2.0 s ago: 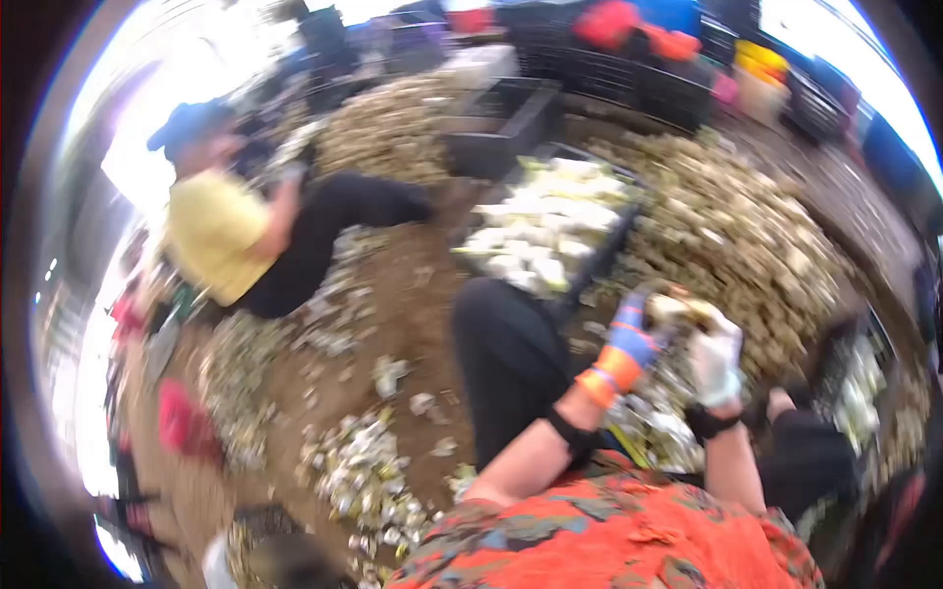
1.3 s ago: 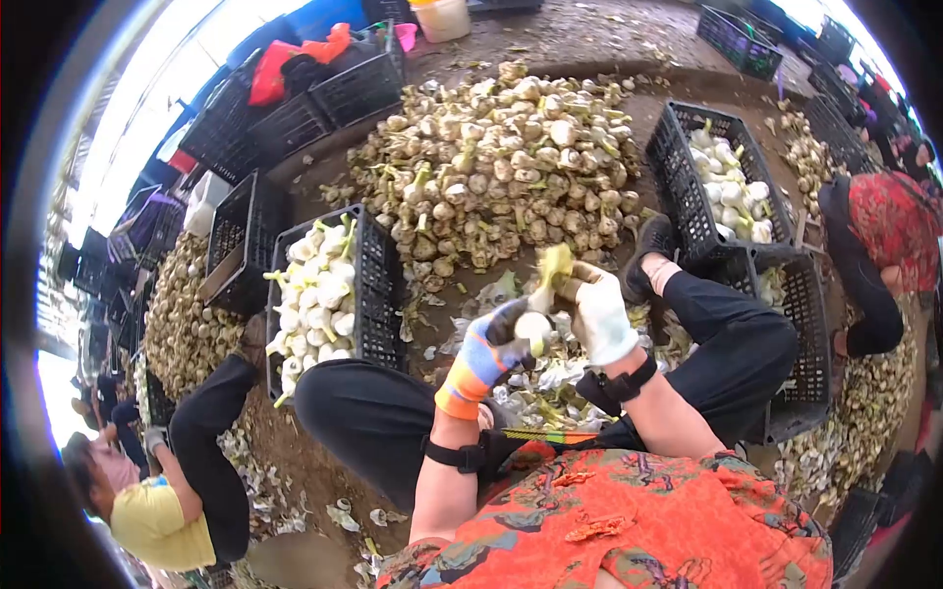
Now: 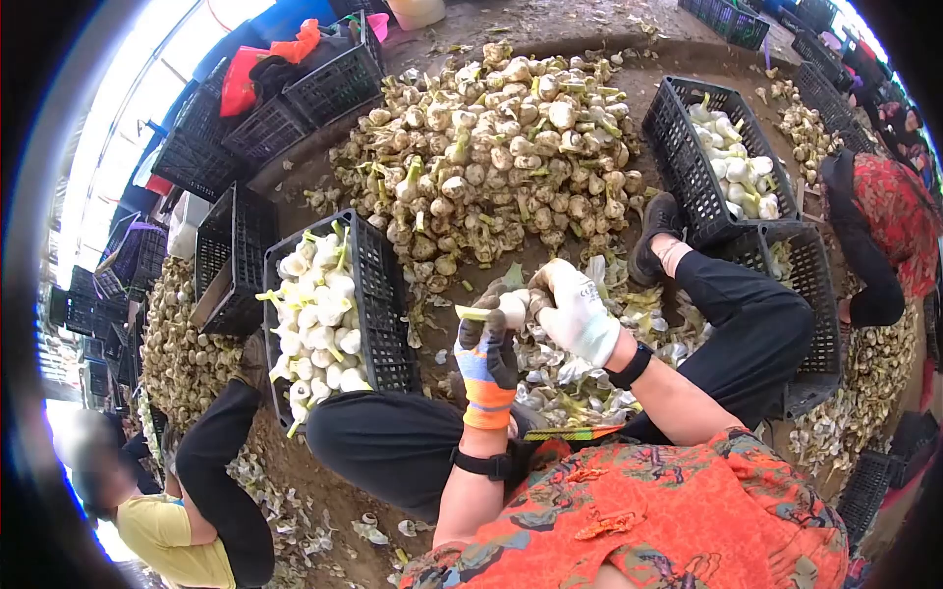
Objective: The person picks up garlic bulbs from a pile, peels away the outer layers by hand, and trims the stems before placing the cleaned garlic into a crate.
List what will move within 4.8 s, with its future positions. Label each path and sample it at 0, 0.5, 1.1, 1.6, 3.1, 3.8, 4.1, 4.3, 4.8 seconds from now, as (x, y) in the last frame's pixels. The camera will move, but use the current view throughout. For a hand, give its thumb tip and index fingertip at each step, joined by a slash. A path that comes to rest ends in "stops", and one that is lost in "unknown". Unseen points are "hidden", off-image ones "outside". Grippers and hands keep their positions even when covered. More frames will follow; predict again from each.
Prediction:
garlic bulb: (510, 309) (491, 296) (453, 294) hidden hidden hidden hidden hidden hidden
garlic bulb: hidden hidden hidden (558, 225) (591, 293) (587, 300) (567, 320) (554, 328) (536, 339)
left hand: (492, 316)/(491, 297) (467, 299)/(476, 273) (426, 294)/(437, 277) (433, 280)/(420, 264) (597, 306)/(582, 282) (606, 320)/(588, 278) (583, 335)/(569, 287) (570, 342)/(552, 293) (563, 347)/(533, 288)
right hand: (540, 297)/(538, 286) (533, 318)/(527, 297) (541, 296)/(543, 289) (550, 237)/(547, 230) (606, 306)/(599, 283) (604, 305)/(595, 287) (617, 282)/(607, 278) (608, 271)/(603, 266) (557, 329)/(553, 316)

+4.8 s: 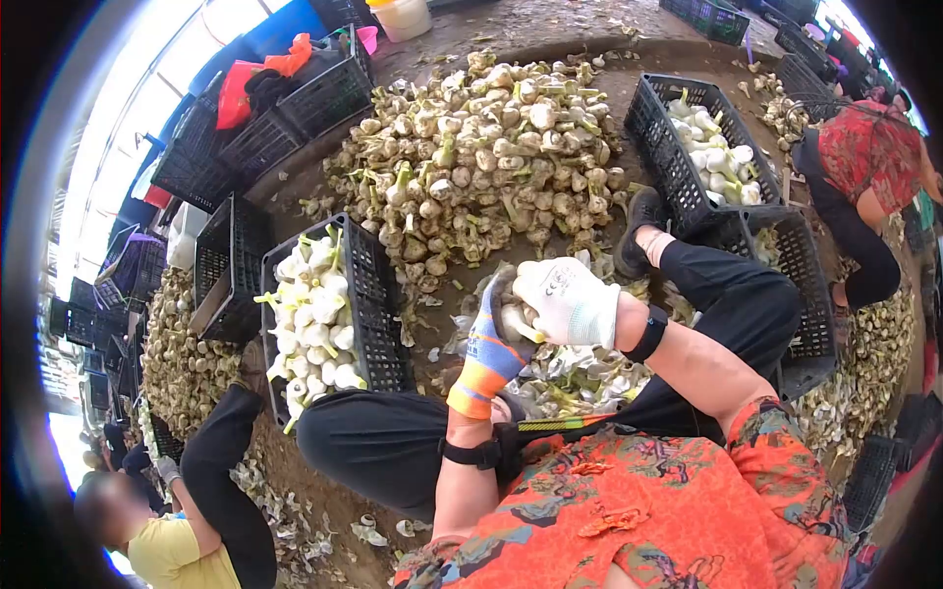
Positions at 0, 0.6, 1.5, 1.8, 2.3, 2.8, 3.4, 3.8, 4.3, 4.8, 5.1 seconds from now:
garlic bulb: (516, 320) (495, 286) (392, 279) hidden hidden hidden hidden hidden hidden hidden hidden
garlic bulb: hidden hidden hidden (501, 227) (473, 273) (498, 289) (507, 290) (498, 301) (499, 311) (483, 280) (476, 269)
left hand: (543, 328)/(511, 272) (479, 291)/(474, 276) (370, 302)/(372, 280) (351, 292)/(356, 277) (489, 285)/(461, 257) (513, 309)/(485, 272) (520, 302)/(503, 273) (524, 321)/(474, 256) (533, 322)/(485, 266) (467, 287)/(463, 271) (475, 275)/(460, 264)
right hand: (534, 309)/(530, 297) (529, 279)/(530, 263) (528, 275)/(522, 262) (500, 238)/(502, 222) (490, 254)/(473, 269) (511, 287)/(500, 276) (527, 287)/(521, 278) (553, 282)/(553, 266) (519, 298)/(519, 287) (510, 279)/(513, 271) (501, 272)/(501, 267)

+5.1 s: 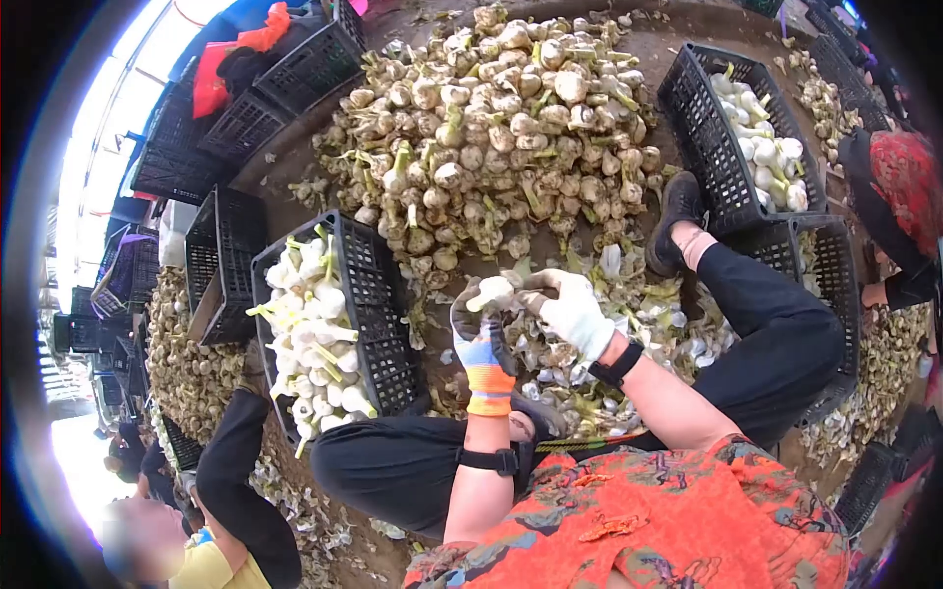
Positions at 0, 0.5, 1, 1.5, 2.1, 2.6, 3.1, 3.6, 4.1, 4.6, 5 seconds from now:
garlic bulb: (495, 293) (502, 298) (486, 308) (476, 310) hidden hidden hidden hidden hidden hidden hidden
garlic bulb: hidden hidden hidden hidden (517, 265) (515, 313) (517, 347) (515, 373) (522, 368) (500, 319) (352, 290)
left hand: (495, 305)/(476, 289) (506, 309)/(490, 292) (470, 316)/(474, 296) (447, 323)/(462, 304) (421, 287)/(413, 271) (528, 333)/(492, 294) (520, 379)/(488, 327) (539, 399)/(516, 331) (558, 384)/(507, 313) (487, 327)/(477, 310) (338, 313)/(345, 285)
right hand: (526, 298)/(525, 287) (523, 295)/(524, 290) (533, 294)/(542, 287) (537, 305)/(526, 298) (516, 265)/(516, 250) (527, 305)/(521, 295) (558, 342)/(546, 320) (589, 287)/(578, 279) (551, 357)/(552, 342) (557, 294)/(562, 282) (568, 239)/(558, 227)

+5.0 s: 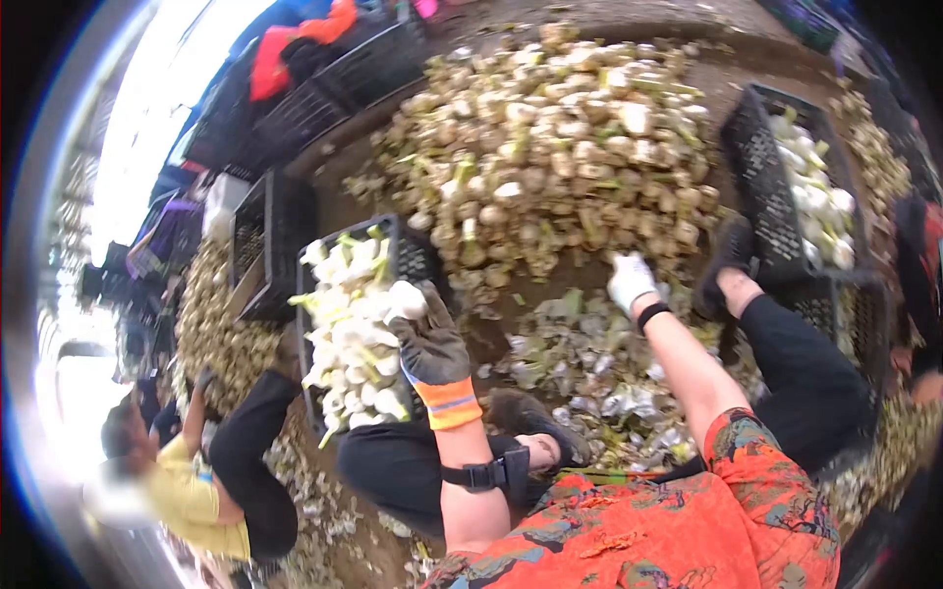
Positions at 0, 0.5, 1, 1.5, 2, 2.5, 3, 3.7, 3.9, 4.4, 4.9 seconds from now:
garlic bulb: hidden (555, 317) (562, 379) (567, 401) (576, 429) (570, 414) (527, 363) hidden hidden hidden hidden
garlic bulb: hidden hidden hidden hidden hidden hidden hidden hidden (592, 350) (563, 335) (592, 390)
left hand: (389, 323)/(397, 295) (561, 334)/(533, 289) (585, 398)/(538, 352) (538, 413)/(547, 363) (582, 456)/(581, 399) (601, 431)/(568, 366) (495, 367)/(511, 337) (425, 306)/(438, 294) (529, 311)/(524, 297) (568, 348)/(549, 308) (593, 395)/(568, 366)
right hand: (619, 273)/(611, 259) (579, 317)/(564, 293) (573, 382)/(569, 365) (607, 407)/(602, 392) (667, 310)/(660, 298) (601, 412)/(602, 395) (612, 341)/(617, 332) (605, 411)/(602, 401) (592, 379)/(591, 364) (625, 357)/(625, 326) (613, 414)/(603, 385)

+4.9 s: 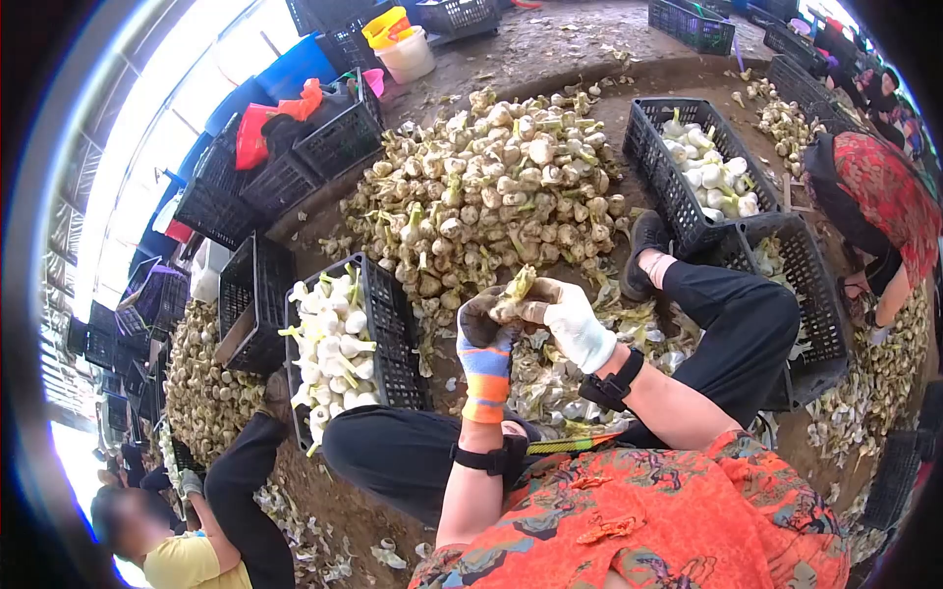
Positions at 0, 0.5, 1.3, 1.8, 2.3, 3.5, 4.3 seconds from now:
left hand: (516, 322)/(490, 299) (516, 323)/(490, 298) (524, 322)/(504, 301) (520, 320)/(499, 297) (509, 321)/(511, 301) (465, 312)/(482, 284) (481, 307)/(487, 291)
right hand: (520, 307)/(512, 294) (521, 309)/(512, 295) (537, 307)/(524, 295) (533, 308)/(524, 292) (541, 317)/(530, 299) (564, 303)/(557, 280) (527, 309)/(525, 304)

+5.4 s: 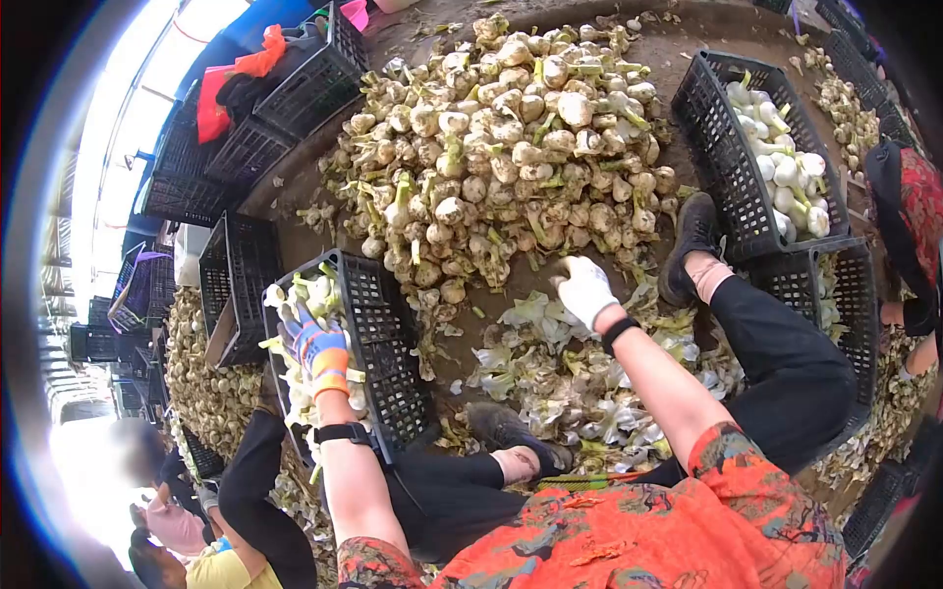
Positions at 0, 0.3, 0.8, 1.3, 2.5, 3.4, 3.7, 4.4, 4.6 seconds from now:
garlic bulb: hidden (510, 241) (523, 259) (509, 412) (494, 452) (518, 446) (523, 447) (525, 464) (510, 468)
left hand: (325, 320)/(300, 297) (319, 296)/(279, 283) (498, 301)/(459, 283) (518, 428)/(478, 393) (478, 473)/(466, 425) (503, 475)/(505, 413) (549, 462)/(528, 422) (552, 478)/(506, 424) (549, 472)/(499, 420)
right hand: (558, 279)/(561, 262) (500, 259)/(512, 243) (516, 253)/(529, 234) (526, 414)/(507, 383) (545, 467)/(526, 449) (550, 436)/(545, 423) (552, 432)/(548, 421) (557, 458)/(550, 442) (545, 472)/(537, 453)

